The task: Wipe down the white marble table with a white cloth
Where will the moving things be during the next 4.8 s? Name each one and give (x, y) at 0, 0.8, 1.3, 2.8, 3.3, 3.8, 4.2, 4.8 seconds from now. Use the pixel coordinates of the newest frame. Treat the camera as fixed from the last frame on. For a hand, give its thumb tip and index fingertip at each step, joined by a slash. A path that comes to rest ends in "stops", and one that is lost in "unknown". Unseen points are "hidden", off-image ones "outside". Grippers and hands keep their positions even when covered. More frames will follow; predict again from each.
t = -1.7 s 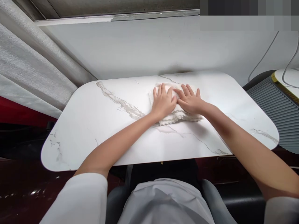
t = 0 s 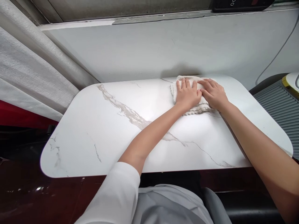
white cloth: (194, 96) (218, 144) (251, 154) (220, 87) (220, 85) (221, 87) (226, 88) (250, 123)
left hand: (197, 90)/(194, 81) (225, 142)/(217, 121) (268, 155)/(266, 131) (225, 79)/(220, 73) (224, 77)/(220, 73) (224, 80)/(222, 74) (229, 84)/(224, 76) (257, 120)/(250, 105)
right hand: (201, 89)/(196, 84) (226, 137)/(217, 121) (270, 152)/(260, 130) (224, 77)/(222, 73) (224, 75)/(222, 71) (227, 76)/(224, 73) (229, 77)/(226, 76) unknown

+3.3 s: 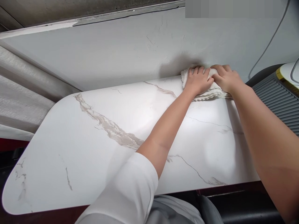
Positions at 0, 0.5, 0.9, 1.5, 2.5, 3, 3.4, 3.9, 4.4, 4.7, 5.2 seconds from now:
white cloth: (209, 84) (210, 85) (215, 87) (242, 127) (232, 166) (215, 148) (195, 112) (187, 90) (183, 86) (180, 87) (170, 95)
left hand: (211, 75)/(208, 70) (212, 78)/(210, 71) (218, 82)/(212, 74) (249, 124)/(241, 106) (242, 172)/(237, 144) (218, 149)/(214, 126) (199, 108)/(197, 96) (193, 82)/(192, 77) (186, 75)/(184, 72) (182, 77)/(180, 73) (172, 90)/(169, 82)
right hand: (212, 72)/(211, 68) (216, 74)/(212, 69) (218, 75)/(215, 73) unknown

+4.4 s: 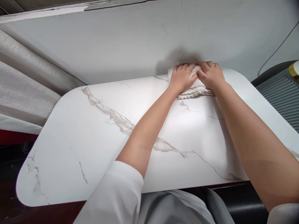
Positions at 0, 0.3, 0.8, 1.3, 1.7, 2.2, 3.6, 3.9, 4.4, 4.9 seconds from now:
white cloth: (193, 82) (190, 83) (181, 90) (191, 125) (197, 159) (169, 168) (155, 88) (152, 87) (141, 88) (134, 95)
left hand: (198, 70)/(195, 67) (194, 71)/(191, 68) (184, 86)/(181, 77) (197, 123)/(192, 106) (205, 160)/(199, 134) (174, 168)/(172, 142) (151, 81)/(151, 75) (148, 77)/(150, 73) (136, 78)/(138, 74) (130, 89)/(131, 82)
right hand: (198, 71)/(196, 66) (195, 71)/(193, 66) (187, 82)/(184, 74) unknown

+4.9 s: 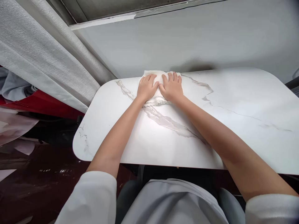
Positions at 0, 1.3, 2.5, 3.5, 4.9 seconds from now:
white cloth: (159, 88) (134, 146) (138, 86) (111, 91) (95, 145)
left hand: (157, 82)/(158, 77) (131, 138)/(132, 124) (134, 79)/(137, 75) (107, 84)/(111, 80) (84, 143)/(90, 129)
right hand: (161, 84)/(163, 76) (133, 145)/(132, 125) (140, 80)/(142, 76) (109, 89)/(113, 80) (86, 156)/(90, 135)

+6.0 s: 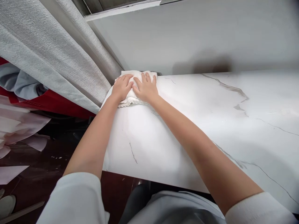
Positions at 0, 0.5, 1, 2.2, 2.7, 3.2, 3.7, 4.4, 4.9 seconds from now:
white cloth: (135, 89) (152, 87) (150, 105) (175, 138) (168, 92) (183, 83) (198, 87) (205, 137) (226, 176)
left hand: (131, 81)/(134, 77) (149, 79)/(151, 73) (148, 99)/(150, 90) (174, 129)/(175, 116) (165, 84)/(169, 79) (182, 73)/(183, 70) (198, 79)/(198, 72) (208, 130)/(205, 114) (238, 175)/(229, 145)
right hand: (134, 85)/(135, 79) (152, 83)/(153, 76) (152, 104)/(152, 93) (179, 137)/(176, 119) (170, 89)/(167, 80) (187, 77)/(183, 70) (203, 82)/(199, 74) (214, 138)/(206, 117) (238, 180)/(240, 156)

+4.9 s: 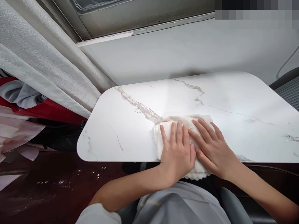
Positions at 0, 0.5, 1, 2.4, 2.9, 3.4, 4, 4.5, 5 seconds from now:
white cloth: (185, 146) (209, 136) (191, 95) (218, 85) (226, 105) (246, 135) (287, 145) (269, 112) (242, 89)
left hand: (193, 144)/(188, 125) (212, 130)/(207, 115) (191, 89)/(192, 82) (224, 78)/(221, 74) (233, 98)/(224, 88) (262, 138)/(256, 120) outside (283, 108)/(280, 99) (248, 83)/(244, 77)
right hand: (194, 148)/(188, 127) (214, 132)/(205, 114) (195, 89)/(189, 84) (226, 77)/(222, 72) unknown

